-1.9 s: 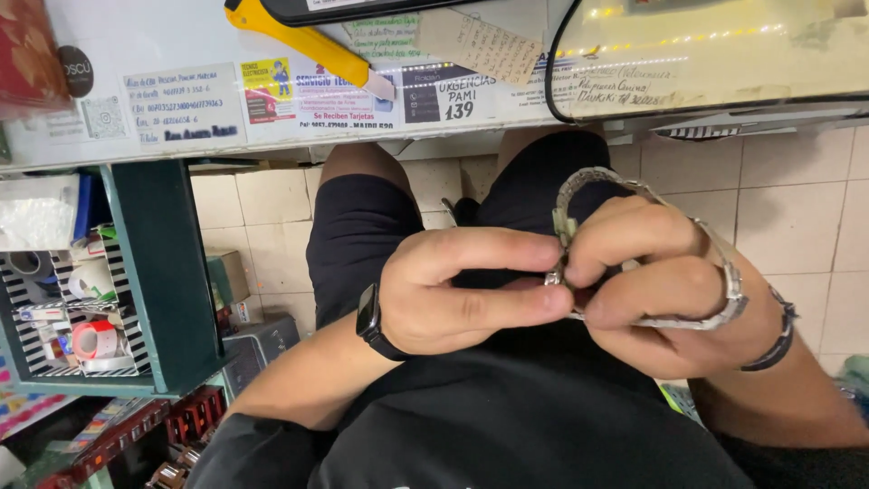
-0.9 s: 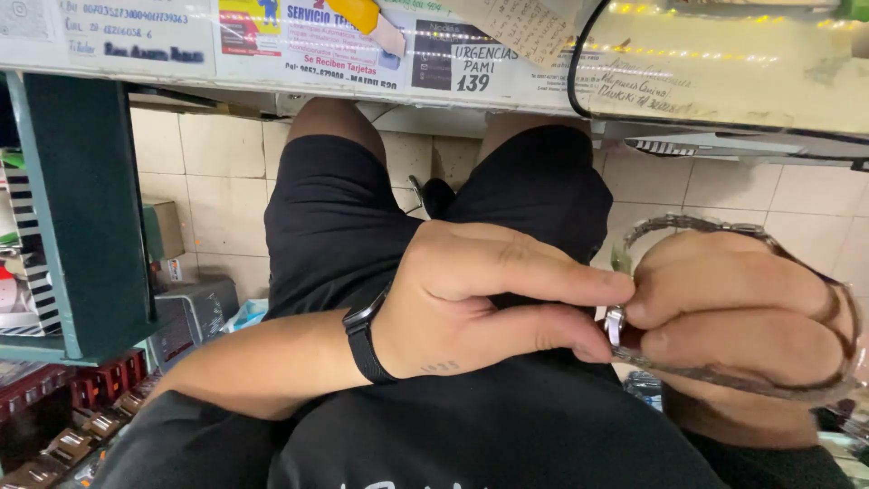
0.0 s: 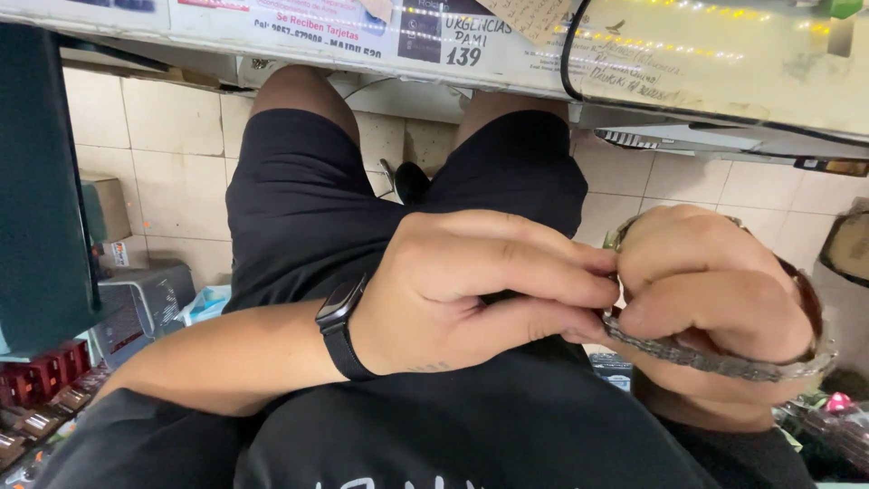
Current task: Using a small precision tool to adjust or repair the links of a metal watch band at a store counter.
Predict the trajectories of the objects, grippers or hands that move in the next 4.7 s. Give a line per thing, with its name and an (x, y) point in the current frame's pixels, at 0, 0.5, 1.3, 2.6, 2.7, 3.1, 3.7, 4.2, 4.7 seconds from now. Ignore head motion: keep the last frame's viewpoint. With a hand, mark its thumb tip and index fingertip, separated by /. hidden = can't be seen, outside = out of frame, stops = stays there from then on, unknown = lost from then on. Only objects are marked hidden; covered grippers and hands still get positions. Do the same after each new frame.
silver metal-band wristwatch: (686, 310) (681, 301) (661, 300) (651, 294) (653, 299) (656, 309) (657, 314) (655, 313) (656, 305)
left hand: (594, 321)/(608, 295) (574, 306)/(594, 301) (567, 335)/(606, 257) (571, 332)/(603, 255) (569, 339)/(600, 254) (569, 340)/(599, 257) (573, 353)/(600, 264) (570, 338)/(591, 261) (574, 331)/(592, 262)
right hand: (595, 327)/(635, 319) (603, 338)/(666, 325) (622, 330)/(633, 315) (581, 336)/(642, 326) (580, 338)/(658, 326) (586, 346)/(643, 337) (596, 340)/(626, 330) (605, 354)/(639, 331) (599, 337)/(623, 316)

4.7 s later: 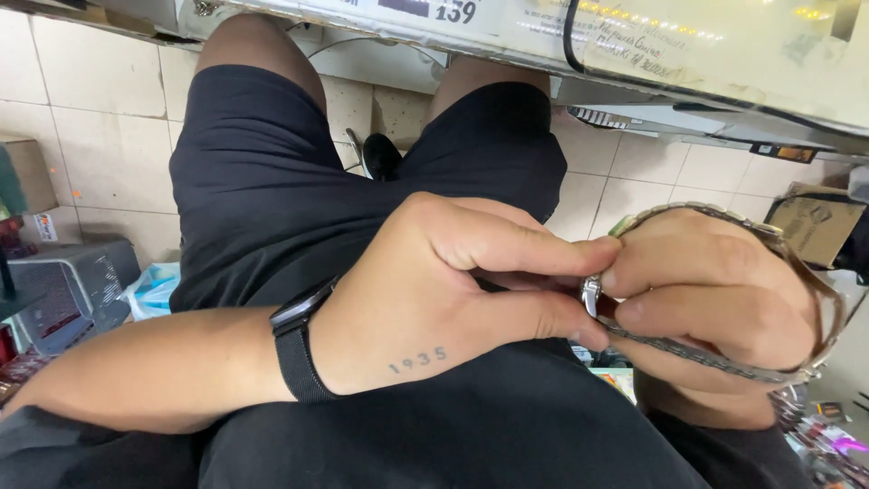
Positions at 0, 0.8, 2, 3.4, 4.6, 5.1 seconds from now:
silver metal-band wristwatch: (676, 304) (661, 290) (676, 288) (740, 230) outside hidden
left hand: (592, 334)/(616, 258) (598, 327)/(614, 267) (597, 317)/(620, 248) (628, 287)/(663, 176) outside/(358, 61) unknown
right hand: (602, 331)/(633, 312) (574, 310)/(610, 298) (590, 320)/(638, 300) (613, 247)/(648, 181) (620, 112)/(693, 117) outside

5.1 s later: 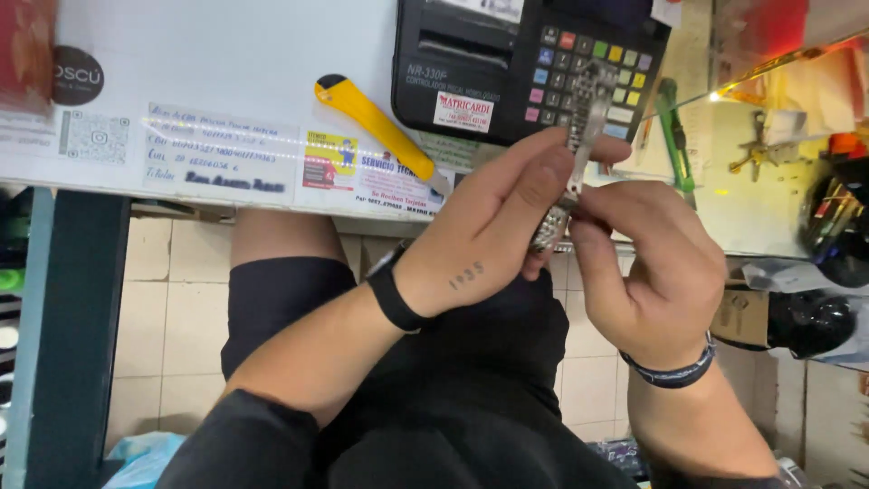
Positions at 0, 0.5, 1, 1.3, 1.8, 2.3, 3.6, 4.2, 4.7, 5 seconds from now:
silver metal-band wristwatch: (574, 170) (593, 107) (490, 72) (489, 84) (527, 109) (517, 129) (503, 114) (507, 98) (489, 104) (487, 108)
left hand: (562, 158)/(620, 153) (541, 153)/(584, 68) (428, 60)/(477, 21) (445, 95)/(479, 13) (475, 133)/(485, 57) (469, 162)/(479, 78) (482, 154)/(476, 69) (463, 117)/(451, 27) (458, 113)/(454, 43) (455, 119)/(450, 43)
right hand: (587, 220)/(587, 199) (573, 150)/(605, 132) (499, 135)/(501, 110) (495, 82)/(486, 76) (510, 110)/(533, 113) (497, 127)/(519, 135) (489, 93)/(484, 100) (492, 123)/(518, 85) (466, 78)/(494, 99) (463, 99)/(491, 97)

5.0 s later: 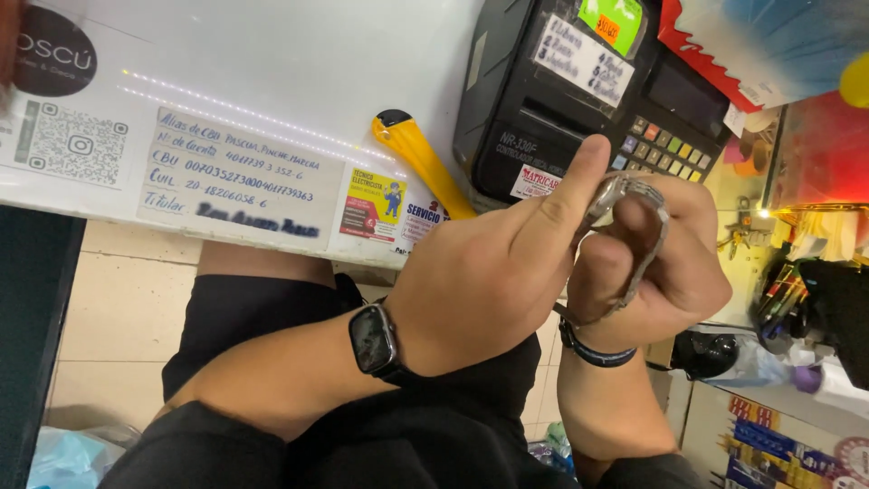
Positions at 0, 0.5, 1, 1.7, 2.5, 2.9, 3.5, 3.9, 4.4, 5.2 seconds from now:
silver metal-band wristwatch: (621, 231) (631, 239) (640, 239) (625, 229) (652, 253) (665, 294) (673, 311) (655, 311) (649, 301) (629, 273)
left hand: (567, 221)/(597, 152) (581, 231)/(608, 158) (581, 228)/(612, 164) (558, 210)/(590, 140) (599, 254)/(638, 183) (648, 291)/(684, 237) (644, 298)/(655, 261) (634, 290)/(654, 258) (625, 284)/(640, 240) (607, 288)/(643, 234)
right hand: (608, 225)/(613, 208) (628, 214)/(626, 223) (643, 219)/(631, 196) (630, 213)/(612, 222) (661, 223)/(656, 225) (664, 271)/(663, 254) (619, 281)/(653, 281) (623, 291)/(642, 266) (627, 258)/(638, 242) (655, 267)/(628, 253)

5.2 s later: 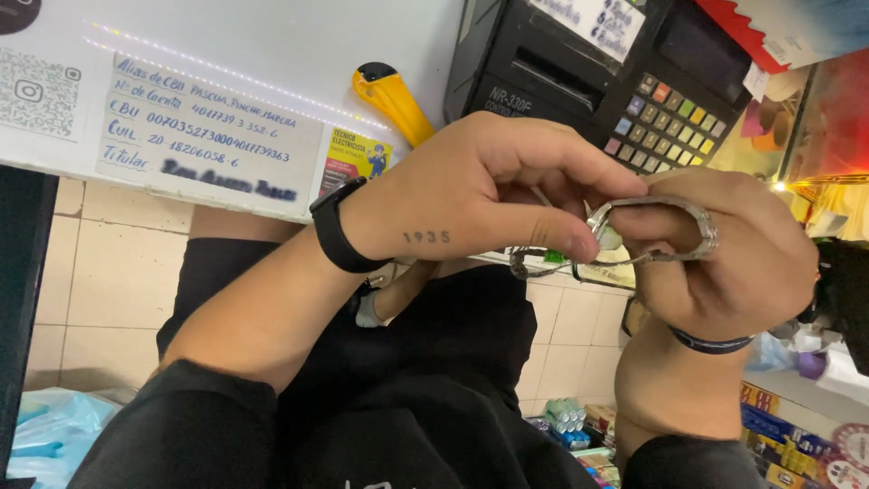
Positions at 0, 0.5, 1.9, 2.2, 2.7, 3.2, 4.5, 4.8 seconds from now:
silver metal-band wristwatch: (622, 236) (623, 233) (575, 162) (590, 204) (596, 272) (596, 277) (491, 0) (473, 56)
small green sticker: (610, 239) (616, 237) (558, 238) (545, 226) hidden hidden hidden hidden
left hand: (595, 250)/(638, 190) (602, 241)/(644, 184) (591, 164)/(613, 120) (612, 212)/(622, 159) (619, 289)/(645, 245) (597, 289)/(616, 240) (429, 54)/outside (406, 63)/outside
right hand: (652, 231)/(624, 218) (628, 214)/(629, 226) (579, 234)/(575, 238) (565, 224)/(568, 213) (590, 272)/(602, 271) (597, 283)/(609, 252) (475, 27)/outside (446, 54)/(492, 97)

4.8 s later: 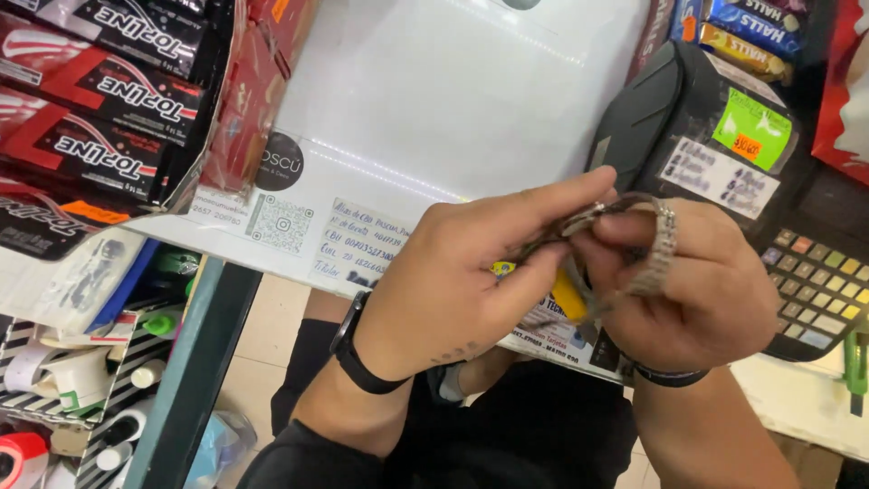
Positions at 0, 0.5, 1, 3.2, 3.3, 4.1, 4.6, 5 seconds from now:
silver metal-band wristwatch: (608, 244) (621, 265) (585, 235) (521, 281) (533, 288) (525, 300) (517, 304) (504, 315)
left hand: (553, 249)/(603, 175) (584, 317)/(606, 187) (565, 250)/(569, 245) (562, 253)/(631, 187) (568, 294)/(586, 188) (540, 323)/(569, 277) (558, 299)/(619, 238) (529, 262)/(524, 248)
right hand: (580, 229)/(621, 269) (568, 260)/(613, 206) (561, 237)/(578, 190) (567, 281)/(601, 321) (573, 284)/(600, 312) (575, 271)/(579, 304) (592, 282)/(569, 312) (576, 269)/(561, 322)

